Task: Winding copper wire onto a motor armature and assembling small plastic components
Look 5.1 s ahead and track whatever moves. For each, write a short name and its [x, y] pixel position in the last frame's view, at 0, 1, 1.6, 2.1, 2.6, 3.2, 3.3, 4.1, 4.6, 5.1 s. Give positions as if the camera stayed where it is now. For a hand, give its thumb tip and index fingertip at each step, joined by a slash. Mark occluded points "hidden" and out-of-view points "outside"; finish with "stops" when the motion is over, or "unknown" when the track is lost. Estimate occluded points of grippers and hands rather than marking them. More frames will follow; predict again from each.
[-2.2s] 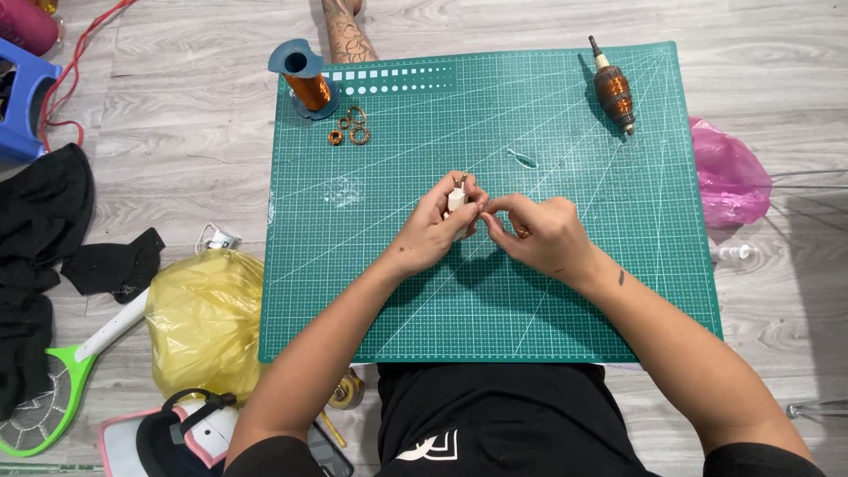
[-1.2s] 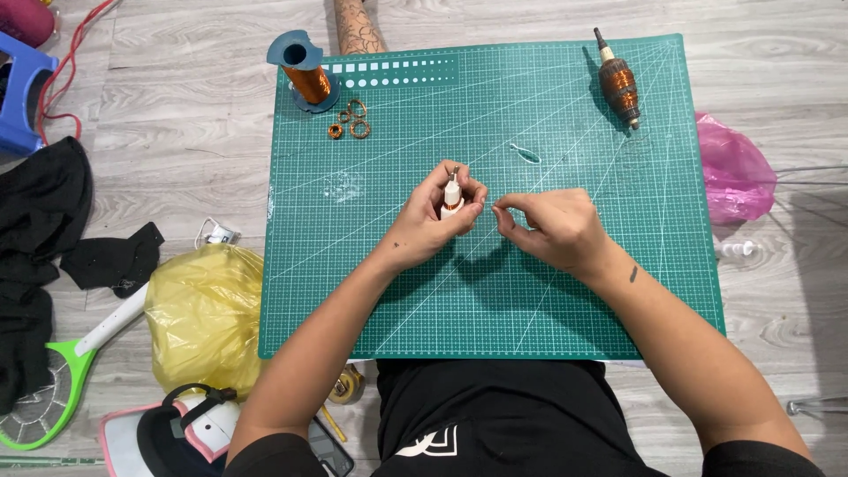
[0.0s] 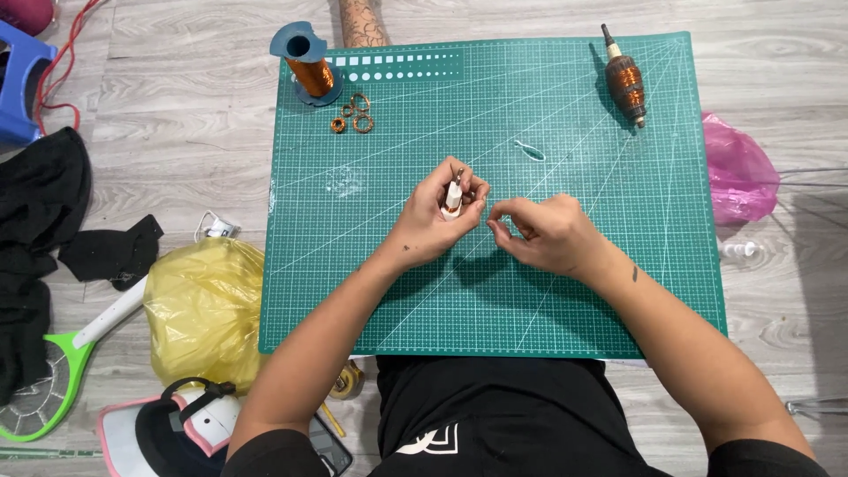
white plug adapter wound with copper wire: [452, 201] [444, 196] [443, 197] [441, 197] [455, 207] [459, 203] [464, 202] stops
left hand: [482, 201]/[466, 189] [479, 204]/[457, 186] [475, 203]/[457, 185] [473, 206]/[454, 185] [477, 216]/[471, 198] [479, 227]/[487, 190] [481, 223]/[500, 179] [478, 202]/[495, 163] [476, 202]/[494, 171] [475, 199]/[494, 171]
right hand: [499, 217]/[494, 214] [525, 199]/[514, 194] [537, 187]/[517, 182] [536, 184]/[518, 180] [499, 224]/[490, 186] [496, 208]/[487, 208] [495, 206]/[488, 205] [503, 197]/[493, 196] [501, 200]/[493, 197] [498, 202]/[491, 200]

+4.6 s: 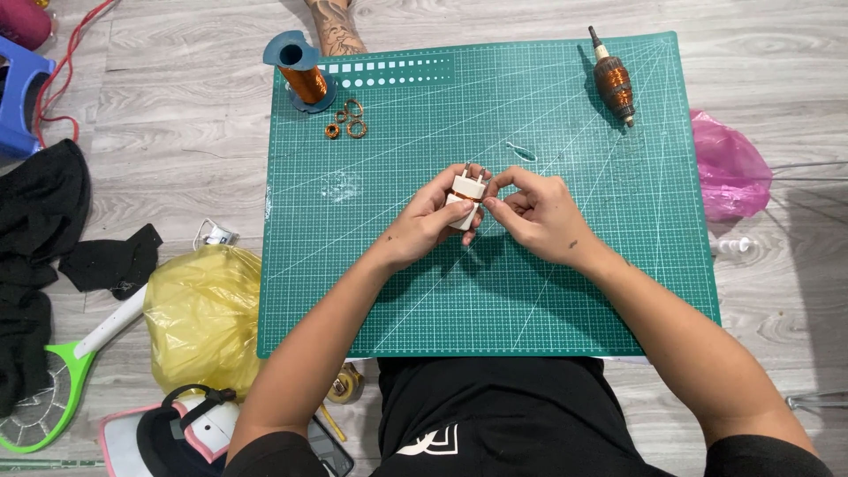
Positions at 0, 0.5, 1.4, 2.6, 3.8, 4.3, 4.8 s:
white plug adapter wound with copper wire: [465, 199] [464, 200] [465, 193] [472, 181] [471, 188] [488, 214] [461, 175]
left hand: [470, 202]/[488, 172] [468, 199]/[488, 172] [464, 191]/[476, 147] [467, 185]/[473, 166] [461, 180]/[467, 183] [481, 212]/[476, 208] [459, 173]/[455, 173]
right hand: [494, 200]/[487, 197] [492, 202]/[484, 200] [495, 199]/[486, 197] [498, 189]/[491, 179] [502, 195]/[491, 191] [512, 182]/[511, 182] [485, 211]/[484, 211]

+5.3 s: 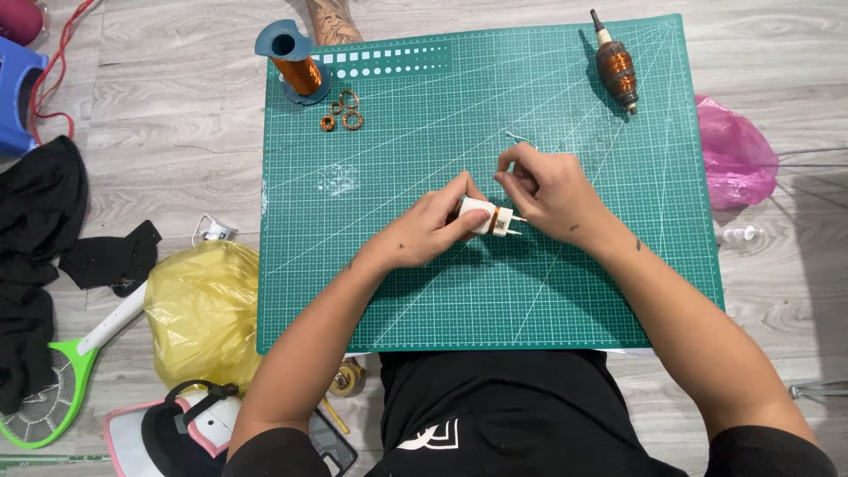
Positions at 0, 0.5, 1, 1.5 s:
white plug adapter wound with copper wire: [488, 219] [463, 173] [485, 209] [469, 181]
left hand: [482, 209]/[480, 209] [461, 171]/[453, 172] [480, 201]/[479, 201] [468, 178]/[457, 180]
right hand: [506, 172]/[503, 170] [486, 211]/[488, 212] [508, 178]/[503, 173] [486, 207]/[485, 206]

